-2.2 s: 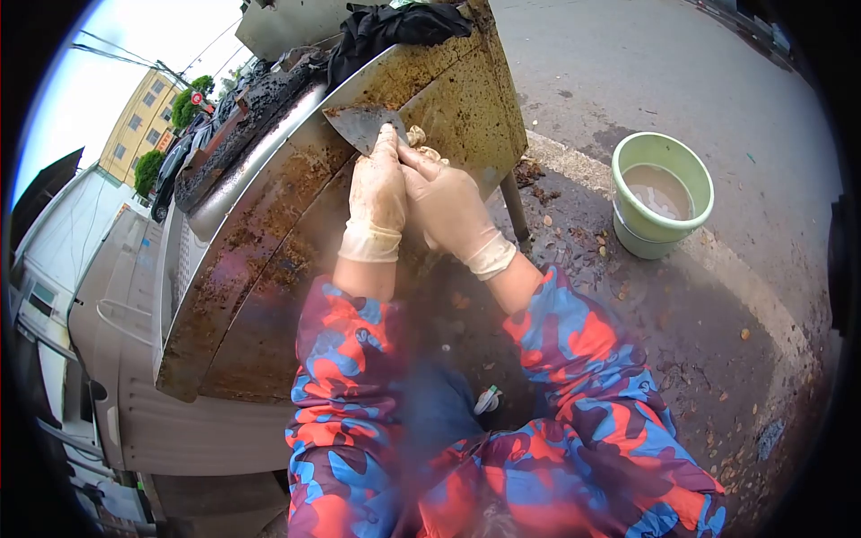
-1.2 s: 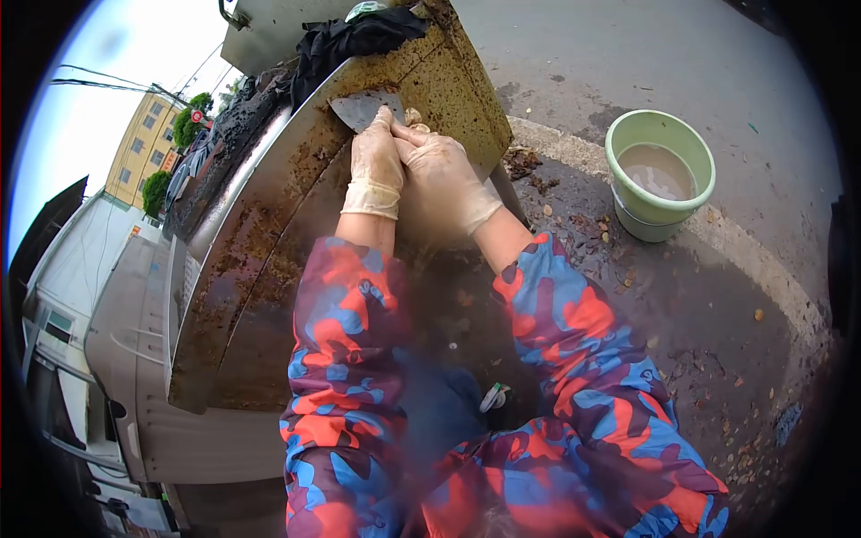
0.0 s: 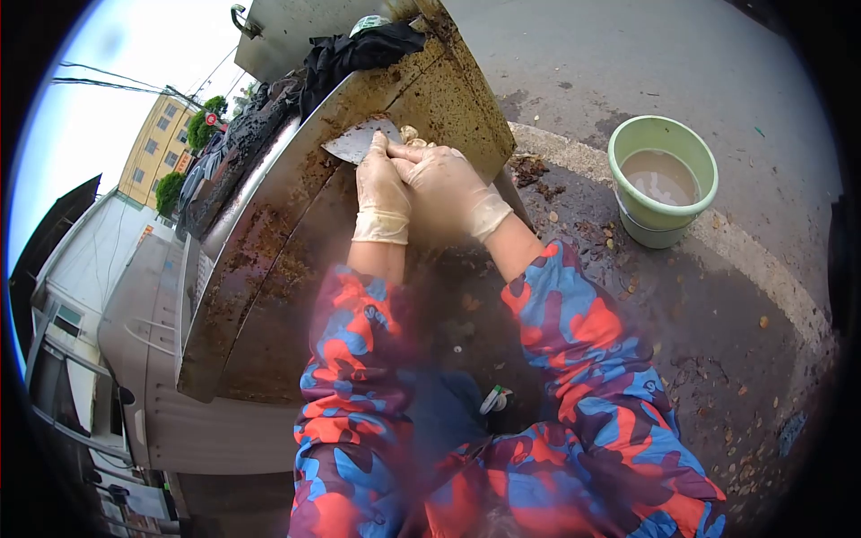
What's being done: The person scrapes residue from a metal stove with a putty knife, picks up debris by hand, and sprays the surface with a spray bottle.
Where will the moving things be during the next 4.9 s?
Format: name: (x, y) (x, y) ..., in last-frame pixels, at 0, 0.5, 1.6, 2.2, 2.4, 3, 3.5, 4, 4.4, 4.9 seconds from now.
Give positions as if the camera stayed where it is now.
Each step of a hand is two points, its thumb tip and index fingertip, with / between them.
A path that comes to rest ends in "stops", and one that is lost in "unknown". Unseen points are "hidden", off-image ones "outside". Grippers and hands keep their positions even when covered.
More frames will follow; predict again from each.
metal putty knife: (363, 143) (378, 100) (346, 163) (355, 110) (335, 171) (328, 138) (327, 200) (319, 186) (329, 200) (335, 167)
left hand: (385, 129)/(410, 133) (395, 94)/(411, 105) (363, 147)/(394, 145) (372, 100)/(388, 106) (351, 156)/(382, 151) (344, 127)/(366, 128) (340, 187)/(363, 184) (333, 175)/(362, 172) (344, 188)/(365, 189) (353, 157)/(381, 158)
right hand: (393, 169)/(382, 152) (402, 131)/(394, 115) (384, 191)/(367, 172) (384, 144)/(377, 128) (384, 192)/(366, 180) (363, 172)/(351, 153) (371, 228)/(354, 213) (358, 208)/(351, 193) (365, 226)/(354, 207) (370, 192)/(365, 178)

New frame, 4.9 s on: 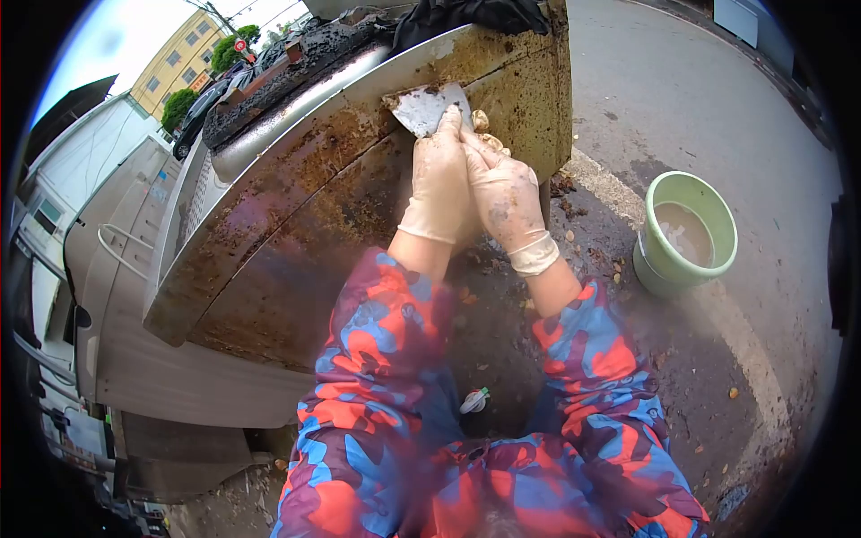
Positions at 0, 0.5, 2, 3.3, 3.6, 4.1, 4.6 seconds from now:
metal putty knife: (430, 112) (442, 110) (480, 188) (478, 250) (478, 250) (487, 240) (524, 201)
left hand: (455, 109)/(483, 123) (467, 107)/(484, 120) (501, 191)/(517, 209) (492, 256)/(497, 264) (487, 258)/(493, 267) (495, 246)/(501, 256) (528, 207)/(535, 218)
right hand: (466, 154)/(458, 136) (474, 152)/(465, 133) (484, 248)/(481, 207) (484, 300)/(491, 267) (479, 296)/(487, 265) (479, 292)/(483, 265) (519, 238)/(526, 221)

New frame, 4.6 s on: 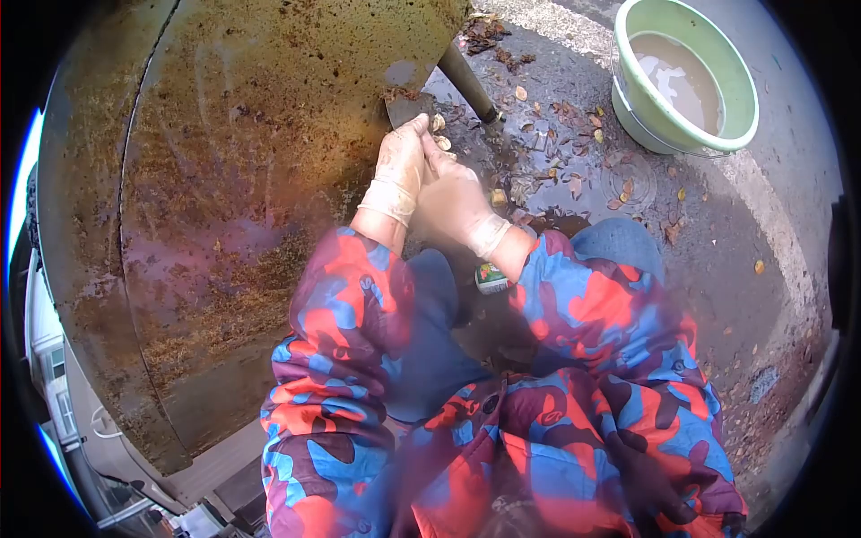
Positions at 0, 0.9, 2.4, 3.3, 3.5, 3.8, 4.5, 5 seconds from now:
metal putty knife: (410, 112) (379, 183) (361, 210) (367, 132) (371, 101) (383, 176) (340, 188) (329, 128)
left hand: (423, 116)/(440, 127) (404, 180)/(419, 185) (383, 201)/(417, 201) (393, 129)/(409, 131) (397, 96)/(420, 99) (408, 162)/(442, 165) (360, 177)/(390, 168) (344, 115)/(372, 108)
right hand: (422, 177)/(428, 138) (422, 235)/(401, 190) (423, 244)/(393, 207) (418, 198)/(397, 151) (413, 171)/(403, 119) (450, 249)/(438, 186) (388, 254)/(398, 232) (369, 190)/(381, 184)

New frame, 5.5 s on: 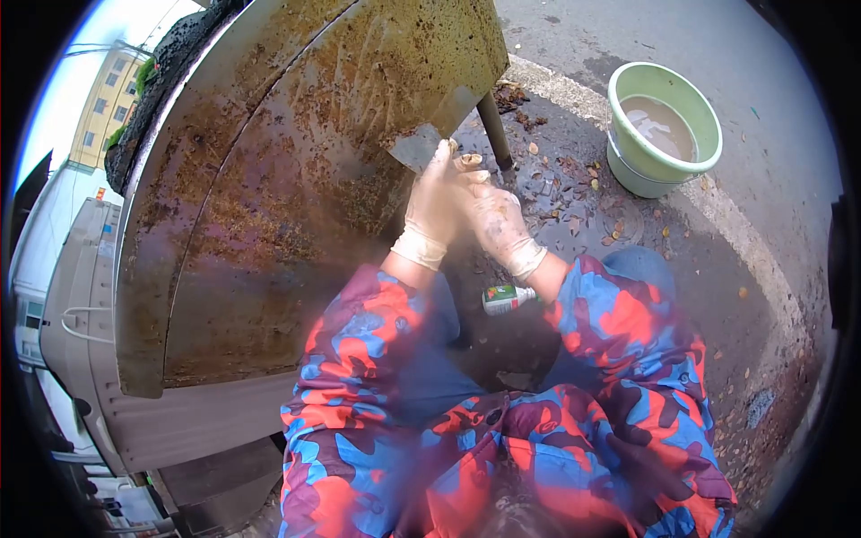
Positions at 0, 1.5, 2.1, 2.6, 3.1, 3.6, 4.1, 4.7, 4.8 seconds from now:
metal putty knife: (421, 149) (423, 147) (437, 108) (458, 62) (450, 113) (467, 89) (487, 63) (520, 25) (511, 44)
left hand: (439, 145)/(458, 147) (444, 147)/(458, 154) (450, 111)/(461, 120) (467, 68)/(474, 77) (466, 123)/(478, 131) (477, 100)/(485, 106) (492, 74)/(505, 83) (524, 38)/(529, 48) (518, 57)/(531, 65)
right hand: (451, 196)/(452, 195) (445, 188)/(450, 215) (448, 147)/(457, 175) (466, 95)/(464, 126) (466, 160)/(465, 171) (488, 117)/(485, 149) (497, 92)/(494, 117) (543, 52)/(524, 75) (525, 72)/(510, 96)

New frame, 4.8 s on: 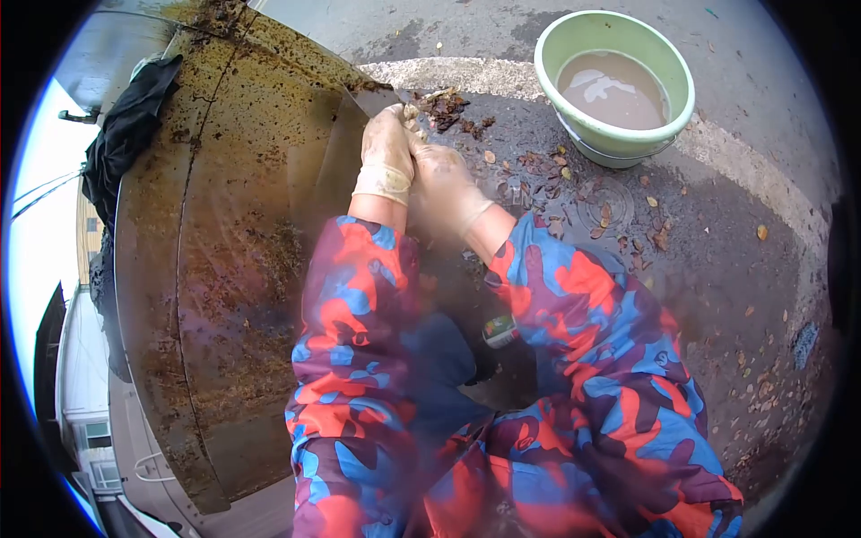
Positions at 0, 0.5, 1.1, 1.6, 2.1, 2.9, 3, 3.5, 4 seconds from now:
metal putty knife: (377, 101) (373, 189) (387, 152) (398, 85) (371, 173) (325, 156) (324, 143) (328, 70) (349, 157)
left hand: (395, 107)/(416, 108) (393, 191)/(408, 195) (403, 155)/(414, 161) (416, 94)/(425, 101) (399, 171)/(413, 171) (350, 156)/(364, 154) (350, 139)/(366, 138) (359, 68)/(374, 69) (374, 155)/(395, 152)
right hand: (399, 137)/(402, 165) (399, 225)/(401, 242) (408, 195)/(412, 207) (430, 111)/(415, 141) (405, 211)/(419, 234) (360, 204)/(380, 217) (361, 180)/(380, 202) (371, 103)/(366, 126) (385, 216)/(393, 208)

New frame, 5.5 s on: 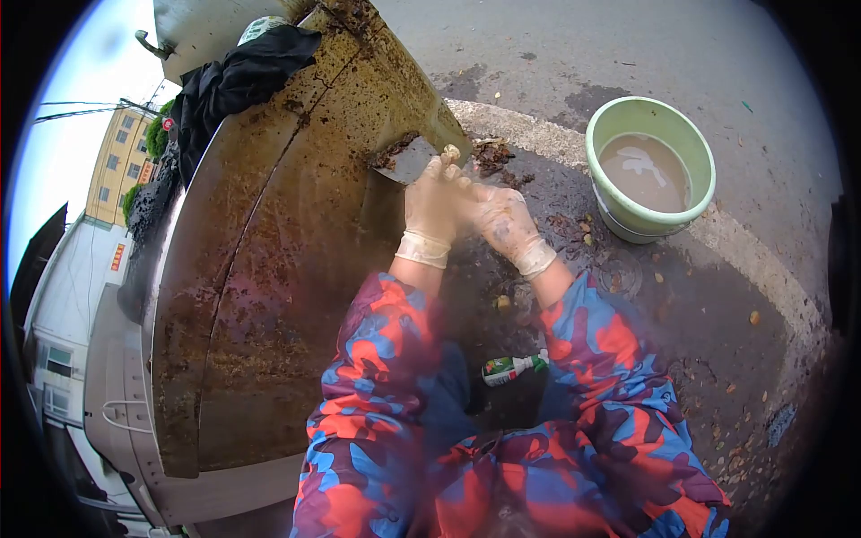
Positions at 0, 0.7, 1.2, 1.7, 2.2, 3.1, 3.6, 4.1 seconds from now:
metal putty knife: (409, 161) (390, 95) (384, 63) (368, 234) (358, 194) (314, 175) (308, 115) (346, 52)
left hand: (435, 157)/(456, 154) (415, 90)/(429, 98) (409, 60)/(431, 64) (390, 229)/(412, 225) (380, 191)/(400, 193) (343, 170)/(366, 169) (333, 115)/(357, 122) (360, 57)/(379, 72)
right hand: (453, 199)/(449, 192) (429, 135)/(431, 139) (427, 105)/(426, 99) (405, 287)/(415, 275) (393, 247)/(404, 241) (371, 238)/(363, 227) (343, 179)/(346, 172) (342, 92)/(345, 120)

